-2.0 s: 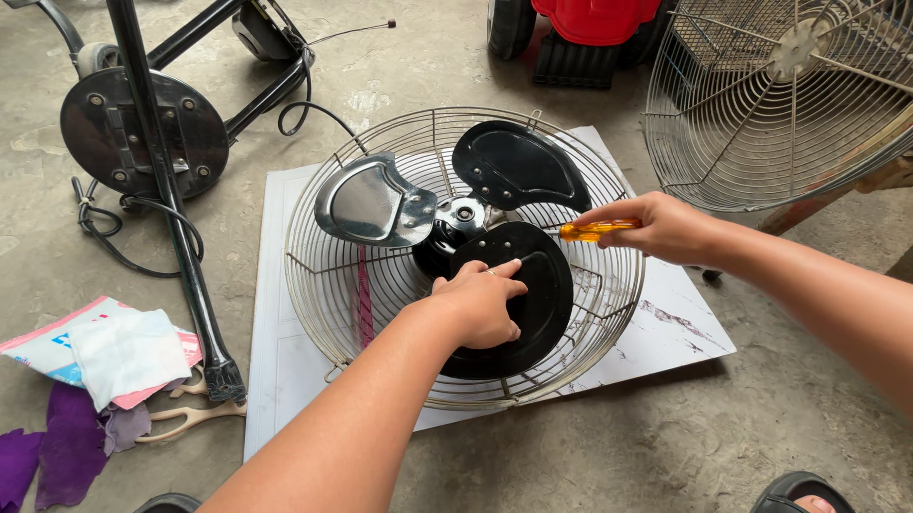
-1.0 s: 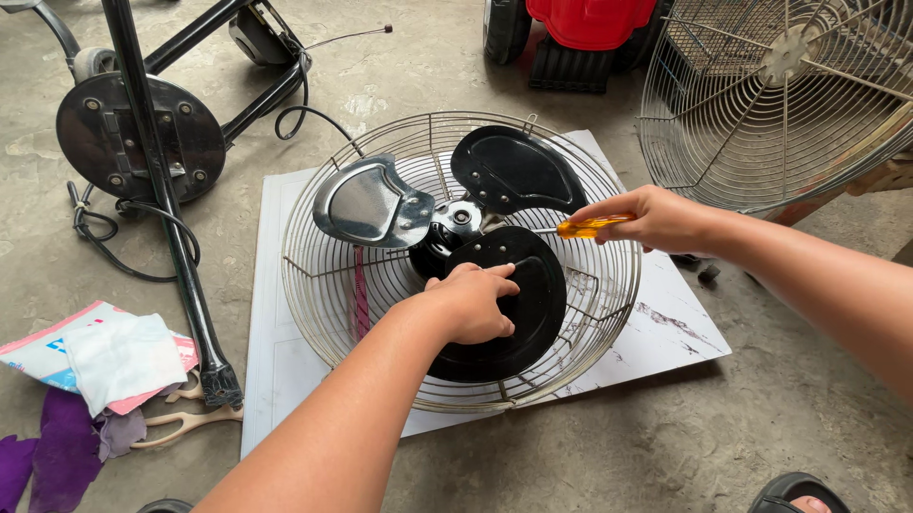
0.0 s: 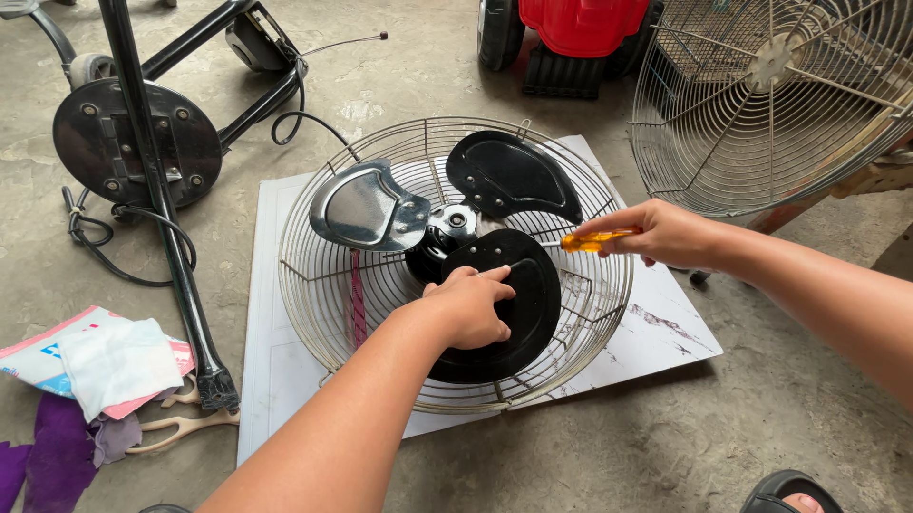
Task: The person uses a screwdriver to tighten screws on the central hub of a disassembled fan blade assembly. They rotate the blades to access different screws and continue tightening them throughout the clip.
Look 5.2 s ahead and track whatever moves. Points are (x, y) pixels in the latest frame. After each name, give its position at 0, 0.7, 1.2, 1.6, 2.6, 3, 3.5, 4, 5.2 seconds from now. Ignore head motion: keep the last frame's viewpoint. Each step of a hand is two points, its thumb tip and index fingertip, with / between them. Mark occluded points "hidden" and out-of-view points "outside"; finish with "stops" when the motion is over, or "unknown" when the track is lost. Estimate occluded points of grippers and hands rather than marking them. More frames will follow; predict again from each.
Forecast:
orange-handled screwdriver: (569, 242) (573, 233) (582, 247) (534, 225) (531, 207) (542, 205) (517, 196) (507, 200) (528, 166)
left hand: (505, 338)/(509, 295) (507, 339)/(512, 298) (511, 339)/(518, 296) (515, 339)/(520, 296) (446, 241)/(454, 217) (437, 252)/(421, 222) (453, 263)/(401, 210) (450, 265)/(406, 185) (451, 249)/(432, 234)
right hand: (599, 249)/(575, 234) (601, 240)/(584, 224) (619, 251)/(593, 235) (562, 233)/(543, 218) (560, 204)/(538, 195) (569, 198)/(546, 195) (544, 187)/(521, 185) (534, 188)/(508, 186) (556, 153)/(537, 149)

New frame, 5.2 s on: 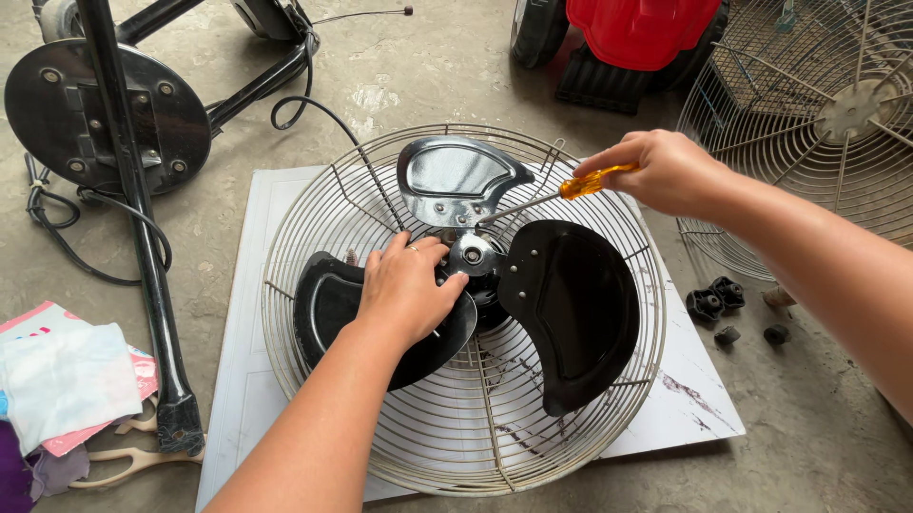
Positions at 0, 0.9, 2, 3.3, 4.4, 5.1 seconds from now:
orange-handled screwdriver: (564, 191) (528, 206) (528, 213) (525, 210) (536, 215) (507, 199)
right hand: (599, 183)/(576, 173) (554, 197)/(537, 187) (552, 211)/(541, 199) (551, 205)/(540, 194) (562, 207)/(549, 198) (504, 188)/(514, 184)

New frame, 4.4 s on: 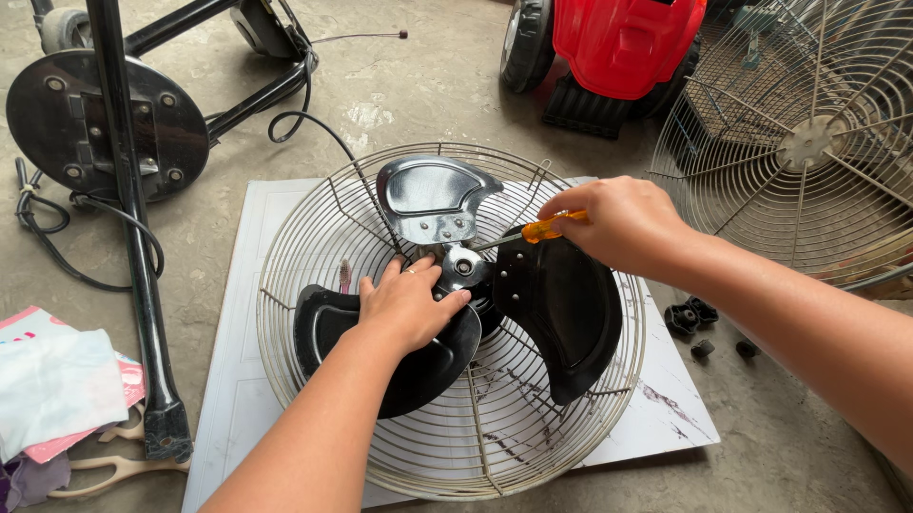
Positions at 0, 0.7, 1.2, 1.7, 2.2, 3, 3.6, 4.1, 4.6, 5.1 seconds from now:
orange-handled screwdriver: (529, 234) (504, 217) (514, 211) (489, 208) (487, 194) (448, 241) stops
small dirty gray rag: (429, 252) (429, 252) (429, 252) (430, 265) (396, 260) (422, 259) (424, 259) (426, 262) (426, 263) (428, 270)
left hand: (465, 297)/(437, 270) (467, 295)/(438, 268) (464, 298)/(437, 274) (449, 295)/(430, 277) (371, 248)/(371, 233) (400, 270)/(406, 241) (404, 273)/(415, 255) (406, 272)/(415, 252) (404, 274)/(415, 252) (407, 283)/(416, 264)
right hand: (555, 226)/(542, 218) (501, 206)/(511, 204) (520, 185)/(525, 187) (500, 187)/(517, 163) (496, 172)/(510, 147) (445, 251)/(453, 221) (458, 255)/(449, 223) stops

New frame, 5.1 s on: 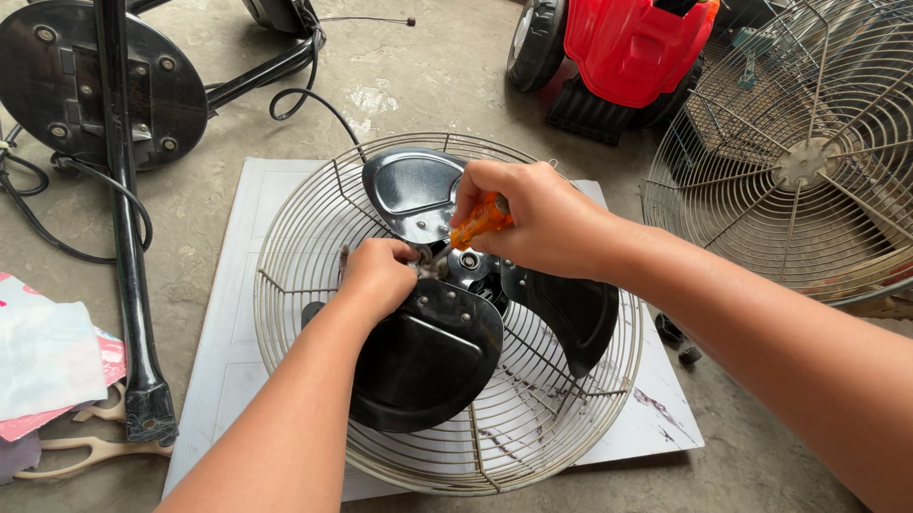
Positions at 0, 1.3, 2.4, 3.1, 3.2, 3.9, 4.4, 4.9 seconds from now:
orange-handled screwdriver: (462, 235) (466, 238) (470, 238) (472, 229) (471, 236) (471, 228) (449, 184) (468, 231)
small dirty gray rag: (428, 264) (430, 264) (430, 265) (432, 266) (431, 267) (433, 265) (383, 252) (428, 263)
left hand: (405, 275)/(415, 257) (404, 270)/(412, 252) (409, 275)/(418, 254) (411, 275)/(417, 257) (410, 277)/(417, 257) (410, 273)/(418, 254) (378, 246)/(376, 236) (410, 272)/(415, 255)
right hand: (472, 247)/(467, 213) (470, 248)/(469, 215) (487, 248)/(482, 215) (485, 230)/(482, 200) (486, 248)/(479, 214) (484, 234)/(481, 203) (459, 185)/(464, 147) (479, 235)/(479, 201)

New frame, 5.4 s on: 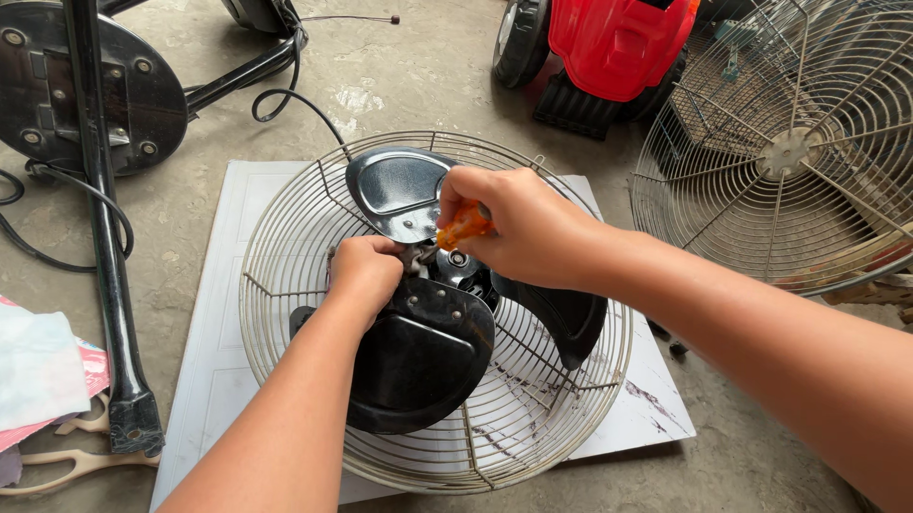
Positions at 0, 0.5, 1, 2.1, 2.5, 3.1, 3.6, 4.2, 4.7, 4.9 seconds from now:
orange-handled screwdriver: (449, 237) (459, 212) (452, 213) (403, 225) (398, 219) (407, 229) (433, 234) (447, 244) (446, 254) (444, 246)
left hand: (388, 272)/(404, 251) (396, 274)/(413, 253) (406, 278)/(417, 263) (381, 274)/(406, 258) (385, 276)/(411, 259) (389, 279)/(414, 262) (387, 285)/(409, 264) stops
right hand: (462, 249)/(454, 218) (462, 217)/(467, 186) (455, 214)/(449, 182) (424, 249)/(399, 225) (424, 236)/(394, 219) (420, 248)/(402, 220) (441, 240)/(441, 206) (456, 258)/(456, 227) stops

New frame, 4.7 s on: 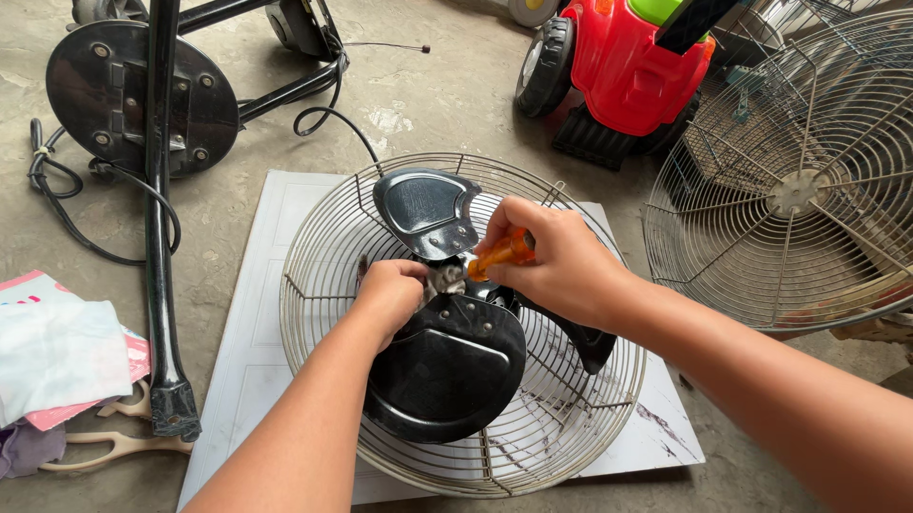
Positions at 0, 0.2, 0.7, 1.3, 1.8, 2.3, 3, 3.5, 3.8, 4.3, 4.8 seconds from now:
orange-handled screwdriver: (479, 266) (478, 259) (485, 256) (490, 263) (490, 282) (534, 308) (545, 372) (600, 387) (615, 371) (628, 305) (614, 312)
black three-blade fan propeller: (481, 276) (481, 276) (480, 272) (484, 275) (481, 272) (485, 275) (496, 283) (496, 283) (496, 283) (496, 283) (506, 291)
small dirty gray rag: (445, 278) (443, 280) (444, 281) (448, 283) (462, 290) (455, 306) (460, 366) (488, 390) (508, 382) (508, 262) (499, 276)
left hand: (416, 294)/(431, 274) (412, 296)/(430, 273) (420, 304)/(437, 298) (432, 302)/(440, 280) (480, 320)/(468, 318) (455, 327)/(435, 320) (452, 385)/(451, 382) (456, 389)/(464, 386) (494, 381)/(497, 379) (493, 257)/(507, 247) (495, 329)/(476, 300)
right hand: (490, 273)/(495, 246) (486, 269)/(491, 244) (491, 265)/(497, 238) (490, 269)/(499, 246) (491, 290)/(498, 262) (547, 305)/(553, 282) (554, 375)/(564, 349) (601, 391)/(611, 368) (633, 362)/(644, 342) (654, 306)/(666, 287) (631, 315)/(645, 295)

